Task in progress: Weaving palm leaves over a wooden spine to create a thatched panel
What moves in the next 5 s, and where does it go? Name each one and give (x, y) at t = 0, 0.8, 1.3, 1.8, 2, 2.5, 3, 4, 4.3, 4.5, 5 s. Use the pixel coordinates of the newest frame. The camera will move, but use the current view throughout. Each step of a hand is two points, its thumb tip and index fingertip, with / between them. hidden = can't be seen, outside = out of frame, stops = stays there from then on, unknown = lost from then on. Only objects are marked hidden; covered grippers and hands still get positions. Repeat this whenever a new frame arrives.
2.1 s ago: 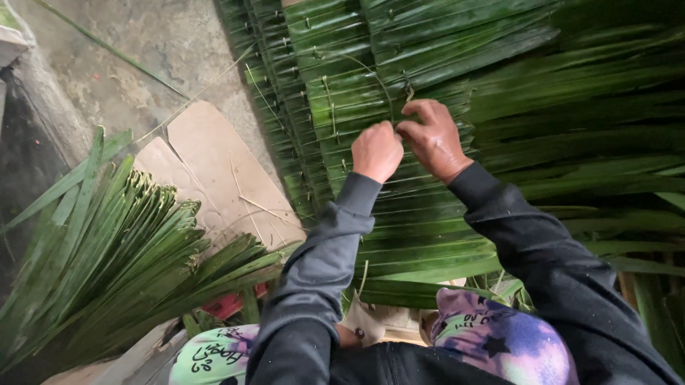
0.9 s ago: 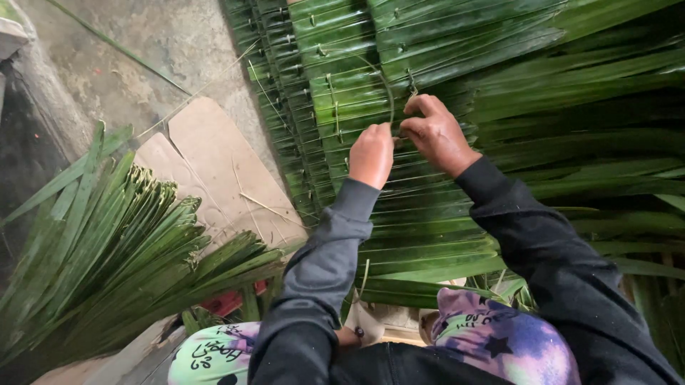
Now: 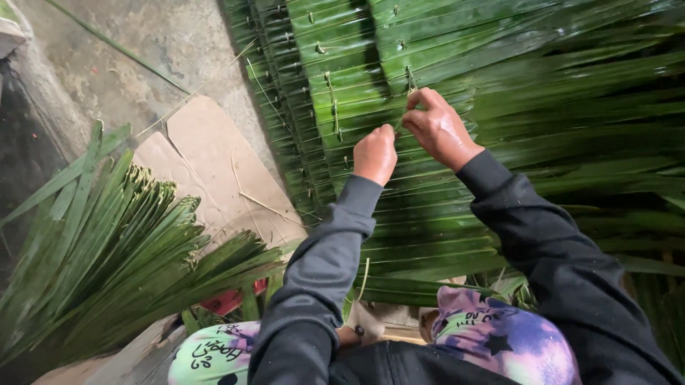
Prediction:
thin palm binding strip: (399, 124) (392, 111) (398, 110) (386, 105) (385, 105) (384, 131) (391, 119) (397, 134) (375, 157) (380, 143) (394, 125)
left hand: (386, 140)/(389, 139) (388, 121)/(387, 128) (392, 130)/(390, 137) (389, 144)/(394, 148) (386, 144)/(390, 150) (385, 120)/(387, 124) (393, 131)/(393, 136) (391, 150)/(384, 139) (366, 167)/(363, 159) (371, 143)/(372, 137) (402, 134)/(401, 134)
right hand: (402, 124)/(406, 122) (404, 126)/(406, 123) (399, 130)/(406, 129) (399, 131)/(405, 129) (399, 136)/(400, 130) (393, 148)/(390, 142) (398, 141)/(398, 140) (402, 138)/(405, 137) (408, 133)/(406, 127) (403, 137)/(401, 134) (404, 138)/(403, 134)

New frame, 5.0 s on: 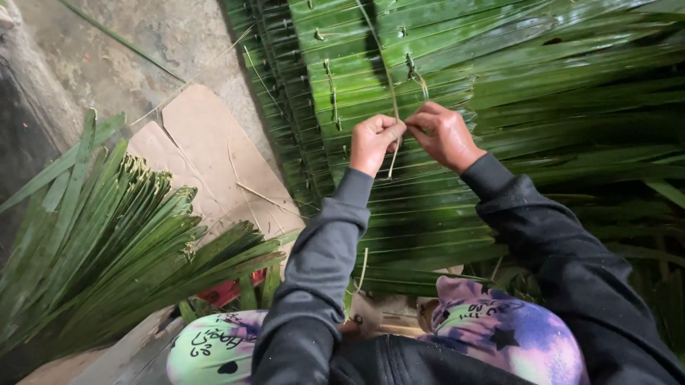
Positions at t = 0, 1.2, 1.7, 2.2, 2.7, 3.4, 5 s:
thin palm binding strip: (396, 115) (402, 101) (392, 90) (410, 109) (394, 112) (411, 105) (396, 102)
left hand: (405, 125)/(403, 125) (375, 108)/(368, 87) (382, 93)/(379, 77) (407, 127)/(412, 123) (398, 141)/(393, 150) (410, 102)/(409, 105) (376, 81)/(375, 95)
right hand: (406, 129)/(405, 125) (418, 114)/(414, 116) (422, 108)/(420, 115) (416, 103)/(416, 101) (416, 102)/(414, 103) (406, 119)/(416, 123) (411, 120)/(413, 121)

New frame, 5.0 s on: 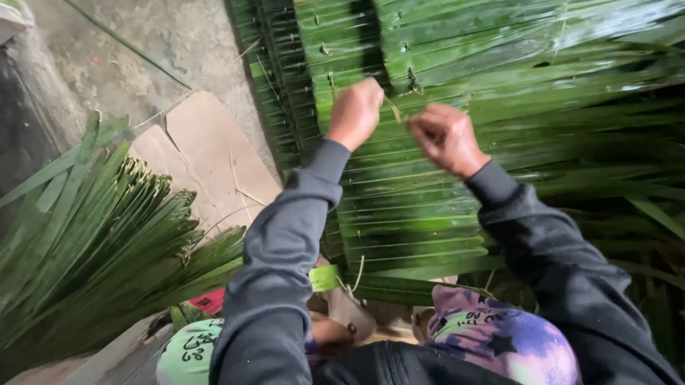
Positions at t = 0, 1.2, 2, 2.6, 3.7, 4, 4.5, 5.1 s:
thin palm binding strip: (396, 111) (411, 32) (472, 132) (425, 234) (418, 195) (421, 198) (424, 190) (425, 191)
right hand: (411, 128)/(412, 129) (512, 97)/(513, 81) (539, 227)/(539, 221) (426, 262)/(410, 253) (416, 247)/(408, 238) (413, 229)/(407, 228) (418, 210)/(419, 218) (419, 209)/(421, 209)

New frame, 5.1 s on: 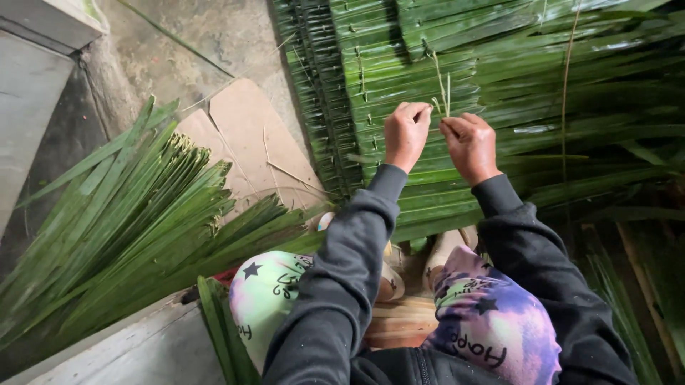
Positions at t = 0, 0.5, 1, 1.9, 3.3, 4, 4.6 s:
thin palm binding strip: (444, 102) (439, 100) (450, 93) (445, 96) (469, 141) stops
left hand: (427, 109)/(430, 107) (427, 103)/(431, 100) (436, 114)/(435, 108) (414, 84)/(418, 72) (315, 265)/(316, 243) (351, 251)/(345, 238) (389, 286)/(384, 277)
right hand: (439, 125)/(441, 122) (432, 130)/(434, 136) (451, 114)/(451, 115) (459, 123)/(455, 123) outside (414, 249)/(418, 246) (401, 233)/(407, 241)

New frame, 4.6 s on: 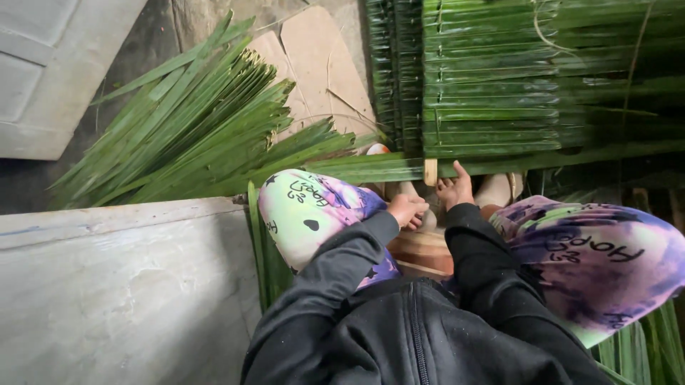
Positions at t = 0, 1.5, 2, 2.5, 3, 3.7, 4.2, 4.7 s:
long green palm leaf: (482, 166) (497, 158) (504, 157) (531, 164) (539, 168) (556, 166) (545, 158) (555, 154)
left hand: (431, 205)/(424, 201) (413, 163)/(403, 163) (432, 164)/(424, 145) (454, 174)/(453, 146) (455, 147)/(446, 139) (475, 144)/(452, 141) (462, 145)/(448, 137) (471, 150)/(461, 139)
right hand: (452, 156)/(451, 175) (454, 155)/(457, 162) (452, 157)/(463, 164) (470, 179)/(467, 178) (490, 154)/(484, 165) (484, 161)/(492, 166) (482, 155)/(494, 161) (493, 149)/(496, 155)

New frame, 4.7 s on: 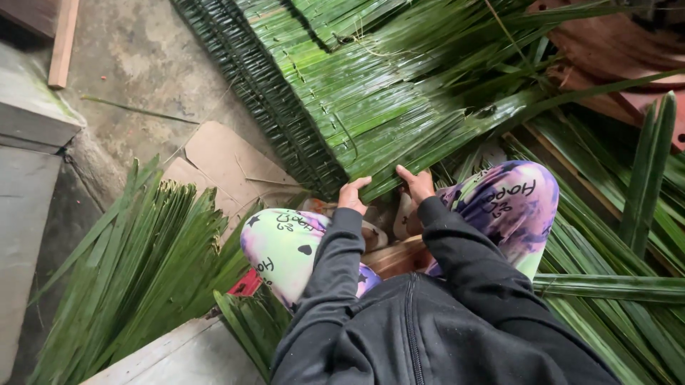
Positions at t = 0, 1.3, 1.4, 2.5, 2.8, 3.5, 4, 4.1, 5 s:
stitched palm thatch panel on wooden spine: (364, 91) (364, 91) (364, 91) (364, 91) (364, 91) (351, 106) (361, 103) stops
long green palm leaf: (439, 148) (432, 155) (431, 154) (430, 154) (430, 153) (428, 156) (442, 177) (441, 171) (440, 167)
left hand: (376, 177)/(366, 172) (372, 181)/(359, 176) (371, 182)/(359, 176) (369, 183)/(358, 181) (371, 182)/(359, 179) (345, 167)/(353, 177) (365, 161)/(359, 171) stops
right hand: (393, 167)/(401, 169) (407, 153)/(419, 167) (407, 150)/(417, 165) (403, 156)/(414, 157) (403, 153)/(416, 155) (413, 152)/(428, 157) (436, 165)/(450, 179) (437, 163)/(450, 175) (434, 158)/(441, 167)

